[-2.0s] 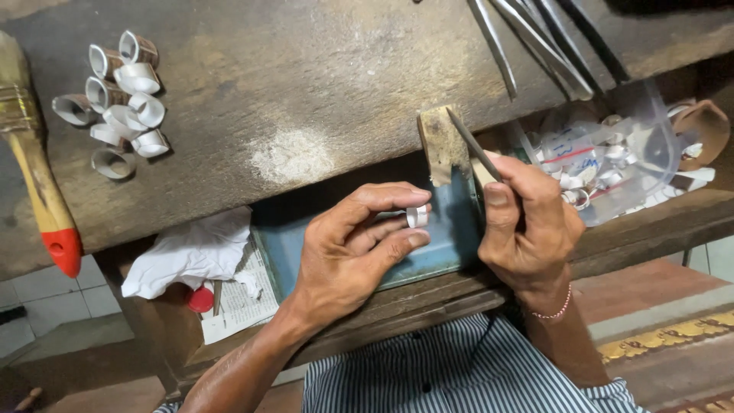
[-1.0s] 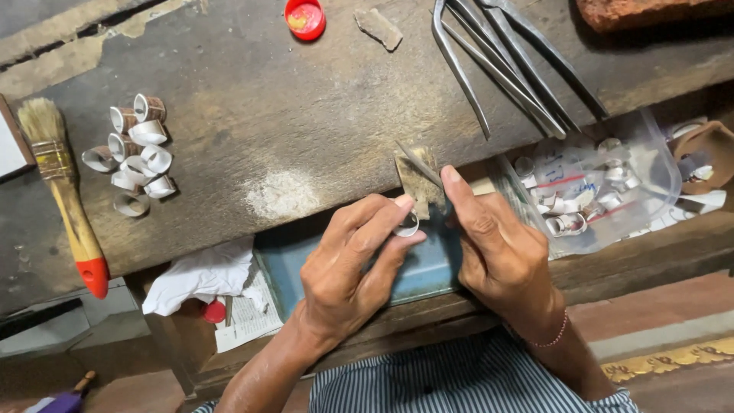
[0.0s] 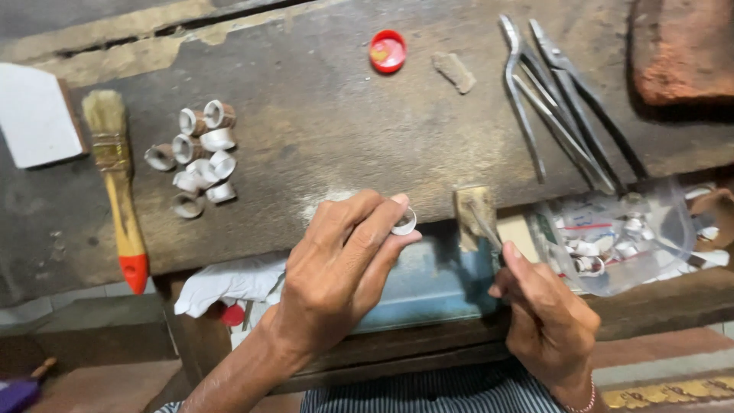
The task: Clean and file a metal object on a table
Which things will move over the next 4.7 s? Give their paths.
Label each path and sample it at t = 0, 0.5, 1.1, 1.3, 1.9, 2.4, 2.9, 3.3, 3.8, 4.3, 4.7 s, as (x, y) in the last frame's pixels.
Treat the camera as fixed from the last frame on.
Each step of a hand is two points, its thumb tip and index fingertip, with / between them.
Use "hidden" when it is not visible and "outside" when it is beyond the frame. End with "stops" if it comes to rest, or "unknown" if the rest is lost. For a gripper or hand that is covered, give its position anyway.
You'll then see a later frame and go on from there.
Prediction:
silver ring: (403, 220) (259, 224) (247, 236) (298, 273) hidden hidden hidden hidden hidden hidden hidden
needle file with red handle: (492, 237) (401, 233) (443, 216) (451, 144) hidden hidden hidden hidden hidden hidden hidden
wooden paintbrush with red tip: (118, 190) (118, 190) (118, 190) (118, 190) (116, 191) (69, 208) (353, 207) (346, 168) (344, 173) (366, 178) (418, 176)
left hand: (411, 232)/(402, 205) (281, 222)/(246, 211) (264, 234)/(239, 224) (299, 279)/(292, 254) (343, 296)/(353, 292) (343, 299)/(356, 299) (369, 304)/(378, 302) (369, 305)/(379, 306) (380, 308)/(383, 306) (380, 306)/(384, 308) (374, 300)/(384, 300)
right hand: (519, 280)/(512, 250) (418, 270)/(406, 238) (453, 230)/(444, 218) (488, 170)/(449, 158) (126, 218)/(85, 208) (135, 195)/(110, 207) (296, 237)/(287, 234) (298, 205)/(269, 194) (300, 215)/(278, 195) (310, 213)/(302, 207) (352, 187)/(363, 169)

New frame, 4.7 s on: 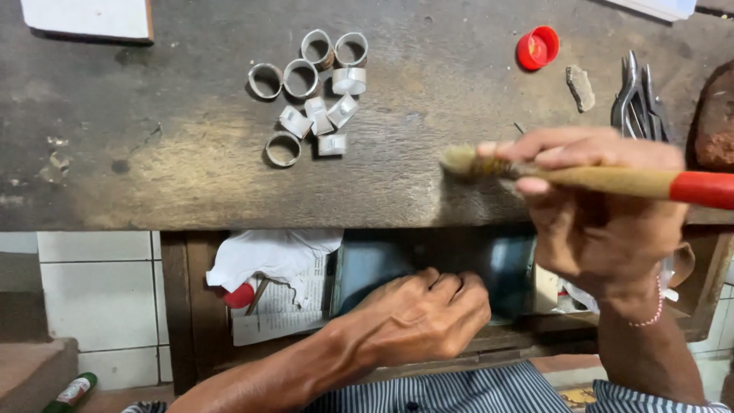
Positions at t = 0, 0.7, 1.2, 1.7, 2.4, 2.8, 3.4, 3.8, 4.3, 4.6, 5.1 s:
wooden paintbrush with red tip: (596, 180) (592, 255) (599, 266) (638, 285) (488, 287) (654, 278) (657, 308) (673, 225) (649, 248) (631, 293) (547, 117)
left hand: (469, 298)/(467, 298) (477, 290)/(477, 283) (469, 282)/(465, 287) (460, 267)/(451, 274) (453, 281)/(445, 288) (449, 261)/(454, 264) (452, 264)/(456, 260) (453, 271)/(451, 277) (447, 281)/(457, 277) (458, 271)/(449, 275) (444, 275)/(448, 280)
right hand: (526, 176)/(536, 160) (535, 245)/(536, 248) (534, 268)/(538, 239) (567, 274)/(580, 255) (444, 281)/(444, 240) (578, 246)/(608, 233) (590, 273)/(599, 260) (594, 196)/(613, 184) (548, 205)/(568, 183) (585, 286)/(559, 276) (494, 117)/(493, 90)

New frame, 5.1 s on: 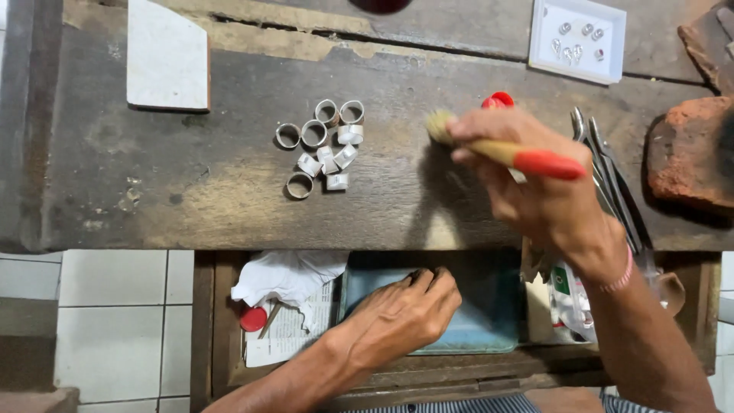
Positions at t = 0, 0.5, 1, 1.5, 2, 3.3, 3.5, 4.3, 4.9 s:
silver ring: hidden hidden hidden hidden hidden (499, 268) (504, 260) (499, 232) (499, 228)
needle file with red handle: (536, 200) (536, 200) (536, 200) (536, 200) (536, 200) (552, 205) (546, 206) (546, 257) (540, 247)
wooden paintbrush with red tip: (502, 153) (584, 137) (537, 205) (514, 279) (552, 252) (239, 164) stops
left hand: (436, 292)/(440, 297) (438, 290)/(438, 305) (441, 296)/(446, 299) (442, 290)/(445, 299) (442, 296)/(450, 296) (502, 283)/(504, 253) (509, 278)/(508, 246) (504, 242)/(493, 223) (504, 246)/(499, 217)
right hand: (463, 153)/(459, 133) (498, 131)/(514, 109) (445, 214)/(443, 191) (468, 298)/(421, 248) (501, 265)/(490, 243) (595, 212)/(577, 205) (590, 207)/(573, 203) (576, 279)/(575, 257) (575, 281)/(574, 255)

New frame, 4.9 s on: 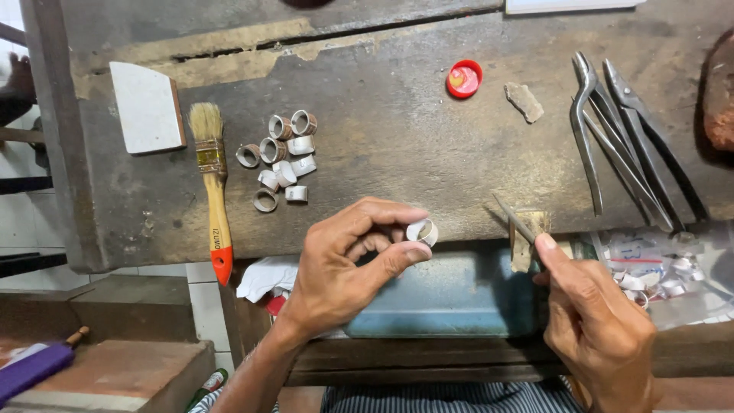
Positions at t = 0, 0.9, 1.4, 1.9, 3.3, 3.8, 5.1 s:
silver ring: (422, 233) (397, 228) (400, 227) (403, 227) (400, 228) (400, 226) (410, 242)
needle file with red handle: (525, 231) (449, 246) (430, 246) (442, 246) (396, 216) (417, 240) (442, 248)
left hand: (425, 252)/(423, 220) (404, 239)/(390, 216) (405, 237)/(392, 216) (409, 237)/(392, 220) (397, 234)/(391, 230) (395, 231)/(388, 225) (419, 259)/(399, 241)
right hand: (556, 271)/(546, 244) (494, 290)/(470, 259) (474, 285)/(449, 259) (475, 290)/(462, 258) (452, 253)/(419, 230) (464, 281)/(436, 252) (472, 283)/(464, 251)

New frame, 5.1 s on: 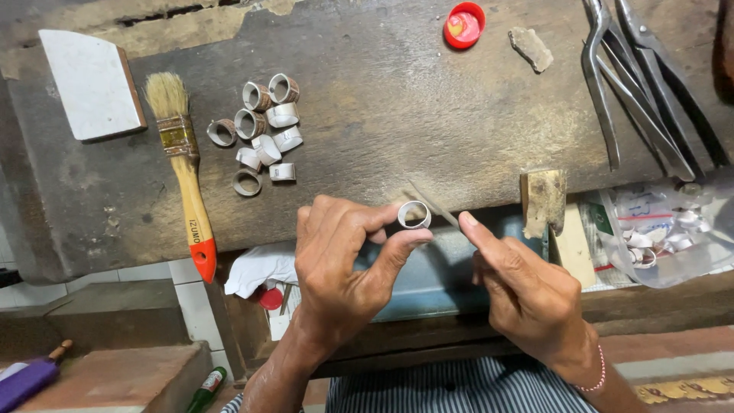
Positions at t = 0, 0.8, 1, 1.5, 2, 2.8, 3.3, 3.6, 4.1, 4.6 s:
silver ring: (414, 216) (412, 204) (411, 206) (409, 202) (411, 202) (416, 203) (412, 200) stops
needle file with red handle: (450, 219) (434, 220) (408, 192) (432, 217) (443, 228) (454, 204) (416, 202) (445, 228) (437, 215) (433, 212)
left hand: (426, 234)/(402, 215) (411, 212)/(401, 206) (407, 213)/(400, 211) (404, 217)/(398, 201) (407, 215)/(399, 205) (421, 212)/(399, 206) (412, 213)/(398, 207) stops
right hand: (481, 255)/(472, 221) (488, 253)/(450, 229) (459, 223)/(430, 200) (480, 250)/(448, 226) (501, 261)/(462, 236) (504, 244)/(474, 211) (478, 228)/(438, 208) (490, 260)/(466, 234) (480, 253)/(457, 225) (480, 244)/(454, 220)

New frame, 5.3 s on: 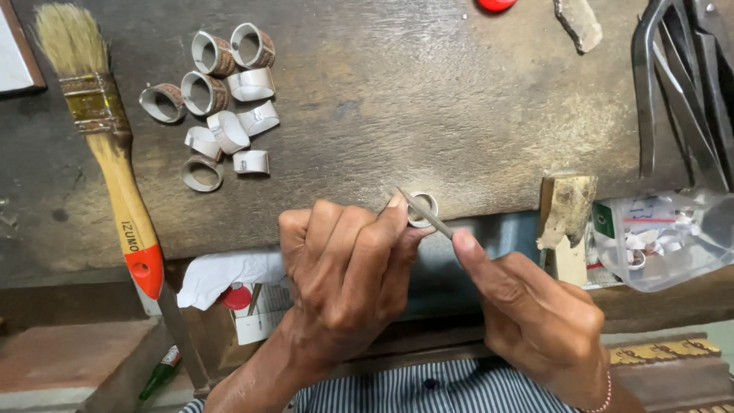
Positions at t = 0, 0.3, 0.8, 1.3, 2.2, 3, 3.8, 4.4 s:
needle file with red handle: (442, 227) (445, 220) (445, 226) (451, 225) (454, 238) (425, 200) (446, 224) (424, 200)
left hand: (418, 228)/(403, 214) (423, 225)/(405, 214) (419, 227)/(403, 214) (427, 223)/(404, 216) (435, 235)/(412, 206) (431, 228)/(414, 212) stops
right hand: (479, 271)/(463, 239) (492, 265)/(473, 233) (493, 262)/(472, 239) (502, 275)/(483, 240) (494, 276)/(479, 252) (487, 239)/(452, 211) (492, 258)/(468, 236) (488, 239)/(451, 211)

